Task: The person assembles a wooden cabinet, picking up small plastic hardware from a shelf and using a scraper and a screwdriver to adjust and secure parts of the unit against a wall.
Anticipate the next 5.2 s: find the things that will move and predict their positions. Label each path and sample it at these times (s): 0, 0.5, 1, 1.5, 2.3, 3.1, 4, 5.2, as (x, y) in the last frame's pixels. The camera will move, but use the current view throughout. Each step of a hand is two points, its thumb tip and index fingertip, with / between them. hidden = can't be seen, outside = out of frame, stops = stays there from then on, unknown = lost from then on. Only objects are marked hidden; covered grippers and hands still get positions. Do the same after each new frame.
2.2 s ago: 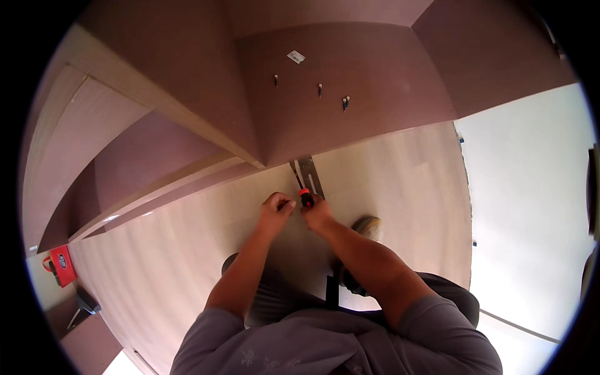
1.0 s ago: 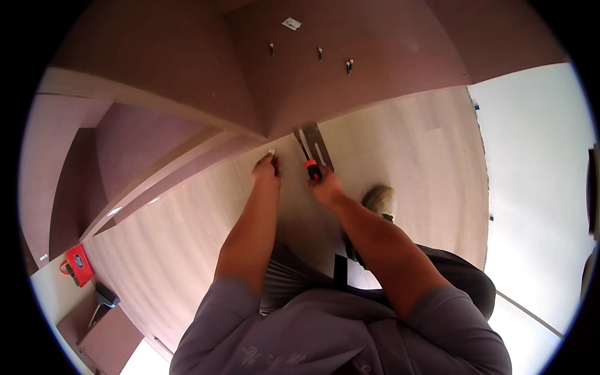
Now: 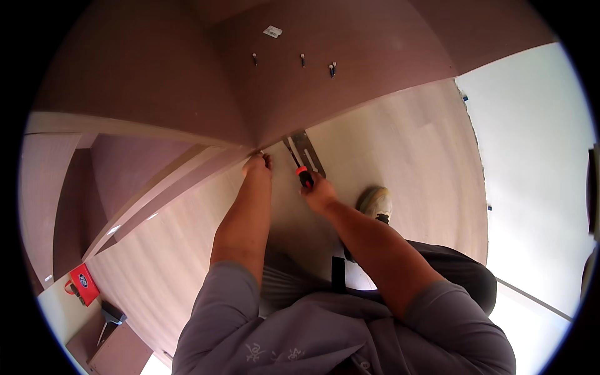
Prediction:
red and black handled pry screwdriver: (300, 168) (301, 168) (302, 167) (302, 166) (300, 165) (389, 173) (379, 82) hidden
slotted metal scraper blade: (307, 154) (307, 154) (307, 154) (307, 154) (307, 154) (308, 152) (318, 197) hidden
left hand: (261, 154)/(262, 153) (262, 156)/(264, 150) (262, 160)/(264, 152) (270, 162)/(269, 152) (275, 190)/(280, 187) (324, 166)/(296, 166) (305, 227)/(284, 206) unknown
right hand: (303, 189)/(310, 176) (304, 188)/(309, 173) (304, 188)/(310, 174) (303, 189)/(310, 175) (302, 185)/(307, 177) (408, 200)/(402, 180) (408, 119)/(400, 99) unknown

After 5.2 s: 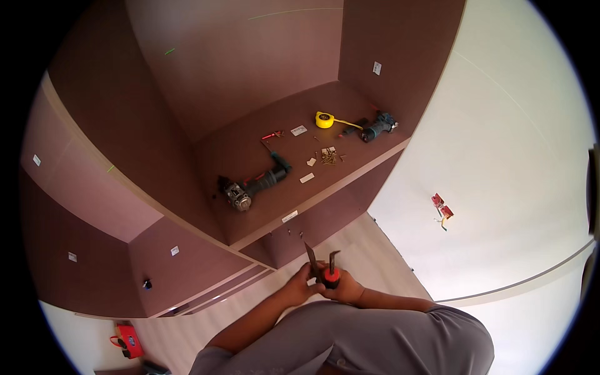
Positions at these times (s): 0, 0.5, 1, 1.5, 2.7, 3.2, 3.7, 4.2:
red and black handled pry screwdriver: (332, 272) (381, 226) (373, 208) (365, 215) (385, 214) (370, 223) (308, 283) (224, 326)
slotted metal scraper blade: (313, 262) (375, 208) (365, 192) (353, 199) (378, 198) (361, 212) (286, 292) (202, 339)
short white shim: (311, 162) (309, 164) (302, 162) (279, 173) (291, 173) stops
white rectangular shim strip: (307, 177) (307, 177) (307, 177) (307, 177) (305, 184) (299, 195) (223, 344) outside
left hand: (323, 282)/(320, 264) (306, 169)/(299, 167) (301, 172)/(294, 171) (279, 181)/(282, 179) (301, 193)/(294, 191) (295, 200)/(296, 199) (235, 341)/(219, 330) outside
right hand: (320, 295)/(316, 277) (373, 238)/(375, 228) (366, 221)/(367, 209) (361, 228)/(359, 216) (381, 227)/(380, 217) (368, 237)/(365, 226) (309, 304)/(298, 290) (236, 343)/(222, 334)

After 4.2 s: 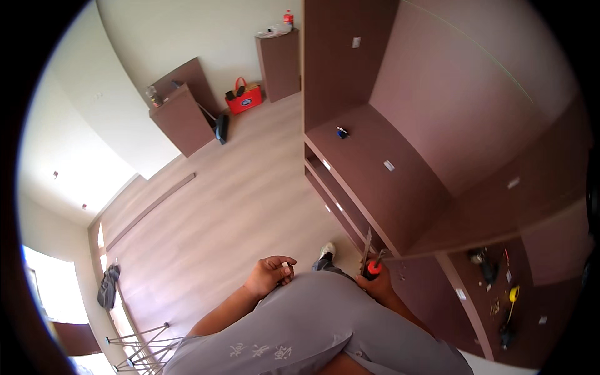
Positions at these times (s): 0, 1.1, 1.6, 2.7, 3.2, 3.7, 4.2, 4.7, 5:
red and black handled pry screwdriver: (376, 265) (267, 130) (278, 109) (273, 95) (266, 96) (252, 125) (275, 180) (280, 186) (286, 179)
slotted metal scraper blade: (367, 249) (263, 124) (279, 102) (284, 90) (276, 93) (261, 123) (279, 177) (282, 184) (284, 177)
white rectangular shim strip: (285, 266) (185, 59) hidden hidden hidden hidden (292, 162) (307, 171) (307, 171)
left hand: (291, 270)/(295, 262) (195, 70)/(195, 73) (223, 25)/(225, 20) outside outside (254, 43)/(257, 43) (292, 167)/(289, 170) (291, 182)/(287, 185) (287, 177)/(284, 182)
right hand: (357, 277)/(364, 262) (257, 139)/(262, 130) (269, 114)/(275, 108) (261, 97)/(271, 97) (257, 97)/(267, 96) (246, 124)/(255, 122) (269, 180)/(276, 179) (272, 184)/(277, 187) (277, 177)/(279, 178)

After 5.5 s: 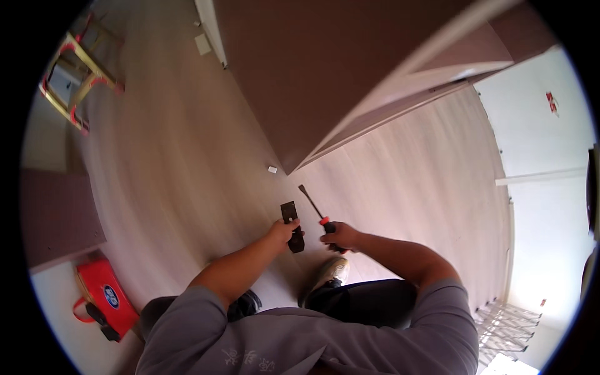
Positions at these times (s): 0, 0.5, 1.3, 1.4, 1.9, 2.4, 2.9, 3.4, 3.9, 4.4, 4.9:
red and black handled pry screwdriver: (322, 217) (341, 205) (342, 201) (342, 201) (331, 191) (324, 188) (337, 188) (337, 193) (332, 194) (293, 176) (314, 201)
slotted metal scraper blade: (292, 226) (301, 193) (299, 196) (300, 196) (300, 196) (269, 208) (253, 160) (271, 142) (268, 146) (268, 148) (272, 142)
left hand: (299, 221)/(298, 223) (299, 191)/(301, 193) (298, 195)/(298, 197) (299, 197)/(299, 197) (302, 199)/(300, 199) (266, 207)/(268, 208) (247, 161)/(250, 156) (263, 141)/(266, 140) (258, 148)/(261, 143) (258, 150)/(261, 144) (265, 143)/(265, 141)
right hand: (321, 238)/(323, 235) (338, 224)/(340, 219) (339, 218)/(341, 214) (340, 218)/(342, 214) (339, 204)/(336, 199) (330, 198)/(327, 196) (342, 198)/(341, 198) (346, 202)/(345, 202) (340, 206)/(339, 206) (302, 186)/(298, 193) (323, 211)/(319, 215)

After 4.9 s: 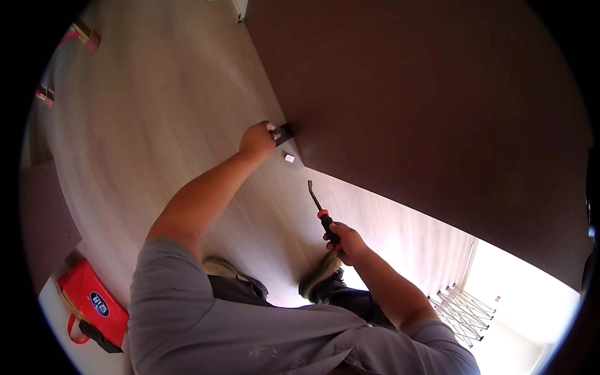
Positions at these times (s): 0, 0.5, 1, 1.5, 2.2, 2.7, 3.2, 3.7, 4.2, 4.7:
red and black handled pry screwdriver: (322, 211) (301, 175) (286, 164) (275, 159) (275, 158) (273, 157) (272, 160) (272, 157) stops
slotted metal scraper blade: (280, 135) (273, 138) (274, 138) (279, 135) (275, 138) (274, 136) (268, 140) stops
left hand: (271, 134)/(271, 130) (264, 139)/(263, 132) (265, 140)/(264, 133) (270, 136)/(271, 132) (265, 140)/(265, 136) (262, 138)/(264, 128) (259, 134)/(258, 125) (277, 166)/(259, 158) (263, 171)/(256, 160) (262, 172)/(254, 160)
right hand: (332, 225)/(325, 225) (312, 192)/(304, 195) (287, 173)/(279, 177) (271, 161)/(262, 165) (268, 161)/(259, 165) (264, 162)/(258, 166) (258, 160)/(254, 167) (271, 167)/(270, 168) (286, 184)/(294, 155) (295, 191)/(303, 160)

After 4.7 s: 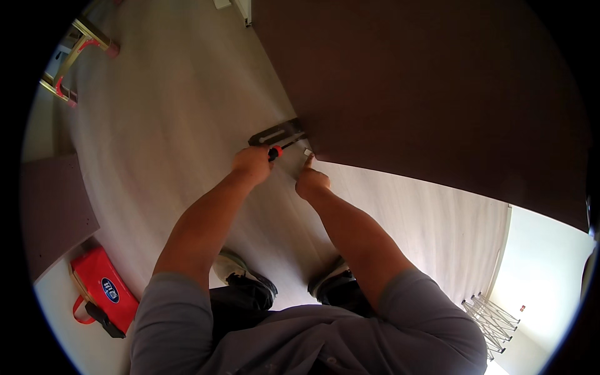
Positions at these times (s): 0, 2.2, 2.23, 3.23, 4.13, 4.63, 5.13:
white rectangular shim strip: (307, 152) (317, 160) (317, 161) (316, 157) stops
right hand: (306, 186)/(315, 156) (322, 191)/(319, 167) (322, 191)/(319, 167) (312, 169)/(314, 162) (319, 164)/(320, 161) (316, 187)/(319, 161) (320, 190)/(317, 162)

